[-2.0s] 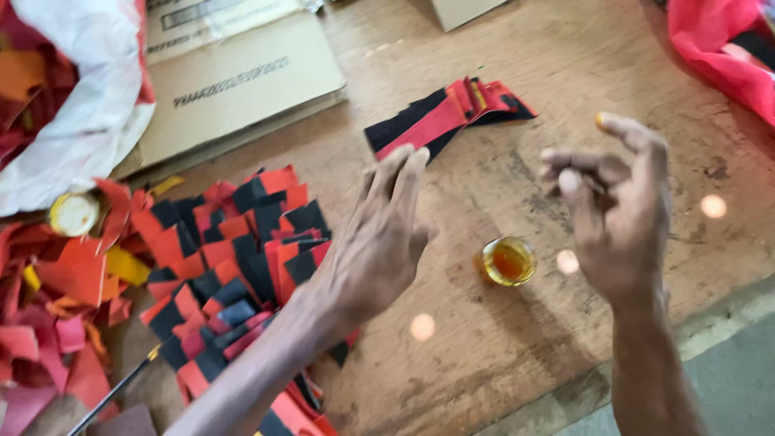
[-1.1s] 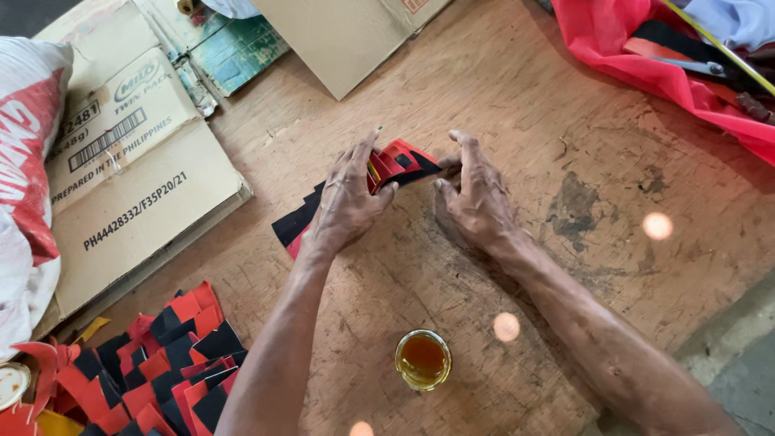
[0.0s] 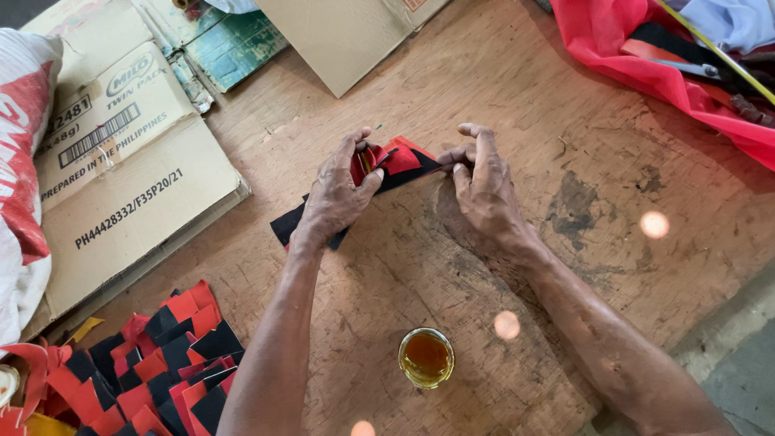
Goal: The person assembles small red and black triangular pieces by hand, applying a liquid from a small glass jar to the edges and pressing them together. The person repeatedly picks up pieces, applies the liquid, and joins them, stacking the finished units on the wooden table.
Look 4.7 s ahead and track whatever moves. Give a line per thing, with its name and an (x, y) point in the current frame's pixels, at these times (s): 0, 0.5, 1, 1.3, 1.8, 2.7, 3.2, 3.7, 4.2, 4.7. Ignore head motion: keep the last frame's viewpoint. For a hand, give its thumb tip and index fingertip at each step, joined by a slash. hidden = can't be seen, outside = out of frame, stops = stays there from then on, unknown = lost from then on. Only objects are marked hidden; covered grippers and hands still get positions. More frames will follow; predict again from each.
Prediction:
stack of red and black leather pieces: (373, 167) (377, 166) (374, 170) (371, 169) (370, 173) (364, 178) (363, 184) (358, 187) (360, 187) (351, 193)
left hand: (378, 173)/(364, 129) (380, 174)/(366, 132) (386, 188)/(366, 133) (380, 189)/(365, 130) (369, 189)/(363, 128) (360, 188)/(347, 119) (362, 174)/(354, 125) (340, 173)/(345, 129) (352, 185)/(337, 140) (353, 221)/(337, 173)
right hand: (458, 161)/(460, 123) (456, 166)/(453, 131) (449, 169)/(449, 129) (421, 181)/(418, 125) (430, 192)/(420, 134) (410, 196)/(399, 138) (389, 165)/(409, 128) (386, 181)/(406, 129) (387, 184)/(404, 131) (377, 183)/(371, 135)

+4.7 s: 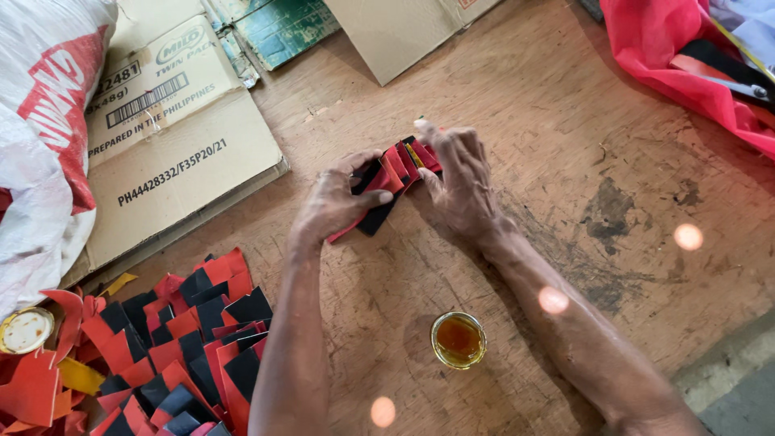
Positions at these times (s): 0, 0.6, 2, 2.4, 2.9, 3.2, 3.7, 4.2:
crimson and black leather strip: (245, 369) (245, 369) (245, 369) (245, 369) (274, 408) (290, 393) (321, 382) (304, 400)
left hand: (387, 204)/(374, 158) (377, 196)/(374, 157) outside outside outside outside outside outside
right hand: (417, 169)/(421, 119) (433, 175)/(417, 124) (378, 412)/(378, 369) outside/(298, 371) (297, 423)/(308, 350) (307, 416)/(321, 343) (340, 412)/(357, 340) outside/(339, 362)

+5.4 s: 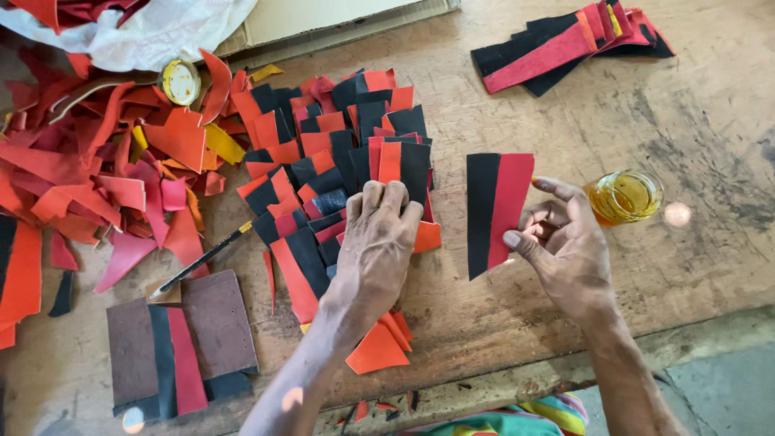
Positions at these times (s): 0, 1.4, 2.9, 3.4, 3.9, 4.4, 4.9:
crimson and black leather strip: (498, 208) (487, 216) (484, 218) (484, 218) (488, 226) (520, 216) (490, 234)
small orange leather piece: (426, 236) (411, 206) (508, 200) (512, 200) (546, 195) (594, 190) (573, 185)
orange and black leather strip: (403, 167) (403, 167) (422, 146) (415, 183) (419, 174) stops
left hand: (395, 241)/(410, 217) (395, 191)/(395, 178) (419, 110)/(414, 86) (419, 148)/(420, 126) (470, 237)/(522, 212) (522, 216)/(535, 205) (521, 216)/(544, 188)
right hand: (505, 237)/(536, 181) (502, 233)/(528, 183) (521, 206)/(549, 164) (527, 207)/(553, 165) (566, 207)/(596, 167) (626, 208)/(667, 163) (596, 206)/(630, 159)

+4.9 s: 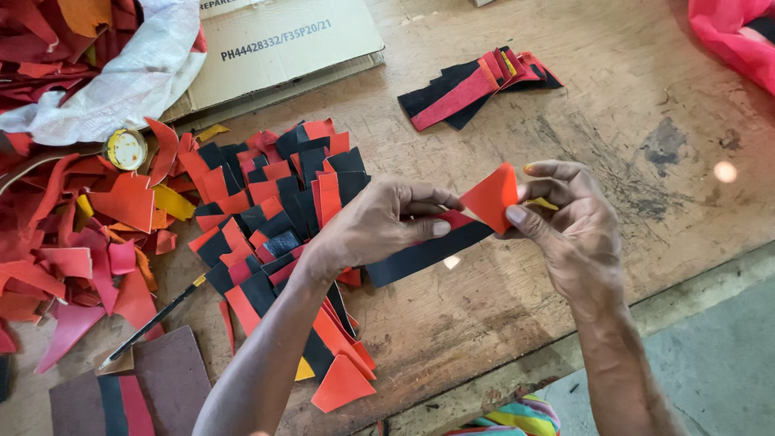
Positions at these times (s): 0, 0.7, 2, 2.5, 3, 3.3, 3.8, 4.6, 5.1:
crimson and black leather strip: (424, 248) (398, 259) (416, 231) (448, 279) stops
small orange leather piece: (492, 197) (460, 213) (531, 186) (477, 211) (460, 222) (471, 220) (440, 209) (429, 211) (413, 222)
orange and black leather strip: (341, 195) (341, 195) (341, 195) (341, 195) (347, 241) (332, 226) (351, 233) (361, 259) (362, 287)
left hand: (449, 229)/(465, 203) (423, 239)/(435, 223) (463, 274)/(457, 279) (348, 226)/(372, 162) (359, 224)/(350, 200) (335, 193)/(326, 181) (331, 218)/(314, 204) (343, 247)/(341, 225) (391, 233)/(393, 221)
right hand: (510, 213)/(530, 171) (482, 223)/(493, 182) (553, 197)/(583, 162) (497, 224)/(514, 188) (470, 242)/(484, 188) (469, 233)/(480, 187) (443, 219)/(456, 174) (420, 234)/(438, 172) (408, 251)/(419, 175)

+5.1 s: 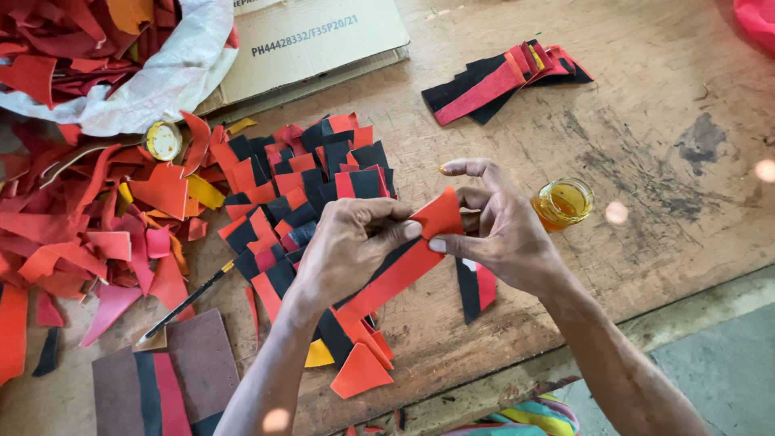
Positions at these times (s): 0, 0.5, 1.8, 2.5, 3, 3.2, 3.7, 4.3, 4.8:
crimson and black leather strip: (476, 282) (465, 264) (674, 158) stops
small orange leather piece: (440, 216) (442, 206) (525, 214) (482, 224) (537, 277) (534, 268) (533, 242) (517, 210) (528, 217)
orange and black leather strip: (390, 274) (412, 274) (499, 262) (457, 272) (459, 271) (474, 266) stops
left hand: (418, 225)/(419, 214) (425, 220)/(418, 221) (503, 224)/(500, 221) (472, 237)/(470, 220) (515, 263)/(519, 263) (517, 253)/(526, 237) (534, 253)/(528, 247) (512, 218)/(503, 199) (517, 227)/(515, 202)
right hand: (434, 244)/(446, 169) (453, 297)/(466, 228) (562, 242)/(595, 178) (494, 235)/(501, 194) (599, 248)/(593, 193) (592, 249)/(579, 199) (600, 232)/(591, 185) (644, 240)/(692, 189) (538, 288)/(556, 200)

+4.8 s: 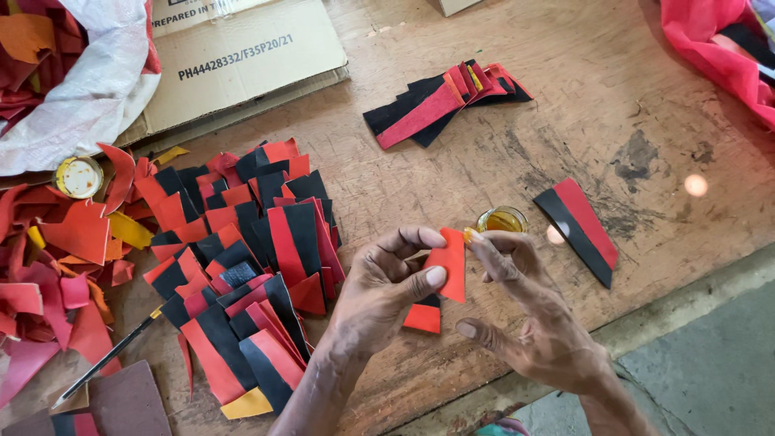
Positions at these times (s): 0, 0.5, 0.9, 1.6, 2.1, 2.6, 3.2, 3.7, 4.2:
small orange leather piece: (448, 263) (446, 263) (429, 233) (432, 92) stops
left hand: (440, 272)/(439, 243) (437, 273)/(440, 244) (426, 242)/(416, 226) (437, 105)/(432, 93) (427, 157)/(427, 143) (429, 308)/(435, 290) (432, 304)/(440, 299) (427, 282)/(430, 278) (425, 289)/(439, 275)
right hand: (465, 332)/(477, 243) (455, 332)/(467, 255) (462, 357)/(451, 323) (459, 291)/(448, 261) (498, 302)/(493, 266) (486, 354)/(491, 286) (452, 364)/(456, 309) (454, 388)/(446, 359) (442, 327)/(439, 269)

